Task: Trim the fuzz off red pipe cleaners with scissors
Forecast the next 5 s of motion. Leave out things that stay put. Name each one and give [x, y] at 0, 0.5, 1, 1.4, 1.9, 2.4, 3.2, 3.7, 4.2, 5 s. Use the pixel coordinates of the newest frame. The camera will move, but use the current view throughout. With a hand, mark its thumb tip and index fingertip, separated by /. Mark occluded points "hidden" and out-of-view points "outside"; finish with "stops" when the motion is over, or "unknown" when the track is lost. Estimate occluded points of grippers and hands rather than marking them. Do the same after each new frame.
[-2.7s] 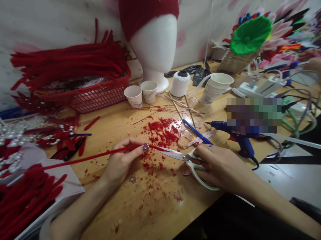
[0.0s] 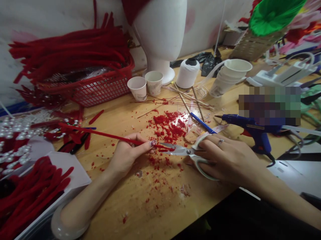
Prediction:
red pipe cleaner: [114, 137] [114, 137] [115, 137] [115, 136] [114, 136] [115, 136] [115, 133] [112, 131] [105, 139] [99, 134]
white-handled scissors: [189, 152] [191, 153] [194, 153] [191, 154] [191, 154] [192, 154] [194, 153] [197, 148] [198, 142] [197, 147]
left hand: [154, 143]/[148, 146] [154, 143]/[147, 146] [153, 143]/[146, 147] [153, 144]/[147, 148] [153, 143]/[146, 148] [153, 144]/[147, 148] [154, 139]/[148, 146] [151, 136]/[147, 141] [134, 126]/[136, 126] [130, 125]/[130, 127]
right hand: [196, 157]/[202, 153] [197, 158]/[204, 155] [199, 159]/[208, 157] [196, 159]/[206, 156] [199, 158]/[203, 154] [198, 158]/[207, 156] [202, 158]/[209, 159] [205, 154]/[210, 151] [208, 150]/[208, 144] [208, 159]/[204, 171]

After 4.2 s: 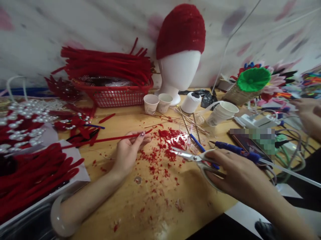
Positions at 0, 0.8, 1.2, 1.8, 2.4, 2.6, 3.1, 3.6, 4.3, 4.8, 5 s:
red pipe cleaner: [118, 138] [115, 133] [128, 128] [144, 138] [140, 136] [139, 136] [137, 135] [139, 135] [131, 131] [125, 130] [124, 130]
white-handled scissors: [196, 159] [199, 161] [194, 165] [196, 154] [182, 155] [183, 156] [185, 161] [181, 160] [189, 166] [187, 165] [186, 166]
left hand: [146, 133]/[146, 133] [145, 131]/[141, 133] [157, 143]/[150, 139] [161, 148]/[154, 137] [164, 153]/[160, 144] [164, 151]/[161, 145] [163, 148]/[163, 147] [166, 157]/[163, 154] [159, 146]/[151, 143] stops
right hand: [204, 167]/[204, 162] [207, 171]/[201, 183] [198, 179]/[202, 172] [187, 168]/[193, 159] [174, 164]/[186, 162] [176, 163]/[188, 164] [182, 168]/[194, 169] [181, 168]/[189, 166] [192, 176]/[199, 174] [191, 176]/[196, 173] [189, 174]/[196, 173]

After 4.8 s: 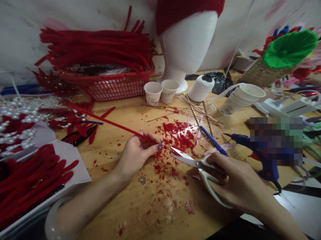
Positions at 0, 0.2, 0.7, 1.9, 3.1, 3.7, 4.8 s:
red pipe cleaner: [123, 127] [122, 128] [119, 129] [118, 129] [123, 131] [122, 128] [137, 130]
white-handled scissors: [198, 164] [196, 165] [197, 165] [196, 163] [194, 162] [207, 155] [197, 164]
right hand: [203, 176]/[210, 173] [201, 174]/[209, 173] [202, 173]/[211, 173] [201, 172]/[208, 171] [197, 169]/[207, 168] [211, 165]/[222, 168] [201, 171]/[207, 168]

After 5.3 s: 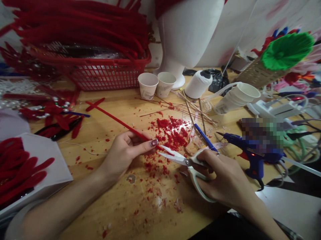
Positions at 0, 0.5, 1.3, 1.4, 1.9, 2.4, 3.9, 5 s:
red pipe cleaner: [128, 127] [128, 126] [124, 124] [123, 124] [110, 123] [114, 122] [121, 114] [123, 121]
white-handled scissors: [188, 162] [188, 163] [202, 160] [217, 157] [207, 149] [206, 167] [196, 166] [196, 164]
right hand: [191, 171]/[200, 170] [191, 169]/[199, 170] [200, 172]/[210, 173] [221, 163]/[212, 174] [225, 142]/[209, 170] [206, 179]/[220, 177] [197, 174]/[207, 171] [199, 172]/[208, 171]

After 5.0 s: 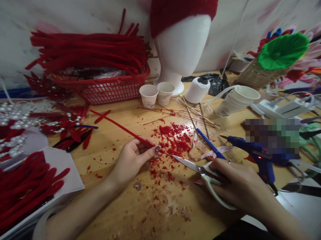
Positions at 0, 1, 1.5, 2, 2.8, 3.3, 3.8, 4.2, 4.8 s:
red pipe cleaner: [128, 131] [118, 136] [118, 136] [115, 133] [118, 134] [120, 135] [119, 135] [111, 137] [102, 137]
white-handled scissors: [200, 169] [198, 169] [197, 168] [196, 169] [194, 170] [194, 172] [195, 171] [227, 164] [229, 165]
left hand: [160, 148]/[153, 146] [159, 148]/[153, 150] [159, 149]/[154, 151] [160, 151]/[154, 152] [162, 155]/[156, 156] [162, 153]/[155, 155] [160, 152]/[154, 153] [156, 144]/[150, 146] [152, 143]/[147, 143]
right hand: [204, 178]/[213, 177] [201, 176]/[210, 175] [203, 175]/[210, 175] [199, 177]/[207, 173] [196, 180]/[206, 174] [197, 178]/[208, 175] [201, 176]/[210, 176] [246, 156]/[229, 193] [239, 161]/[218, 196]

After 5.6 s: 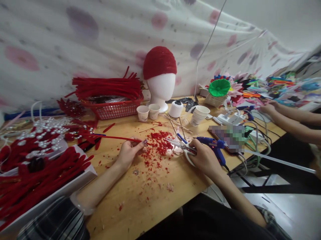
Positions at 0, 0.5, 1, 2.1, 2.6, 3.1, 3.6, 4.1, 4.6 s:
red pipe cleaner: [119, 138] [129, 141] [135, 136] [126, 136] stops
white-handled scissors: [184, 147] [166, 145] hidden [184, 150] [176, 157] stops
blue pen: [182, 139] [193, 143] [185, 139] stops
left hand: [148, 142]/[142, 143] [152, 146]/[148, 148] [149, 140]/[146, 142] [151, 144]/[148, 144] stops
right hand: [188, 151]/[191, 151] [164, 151]/[172, 149] unknown

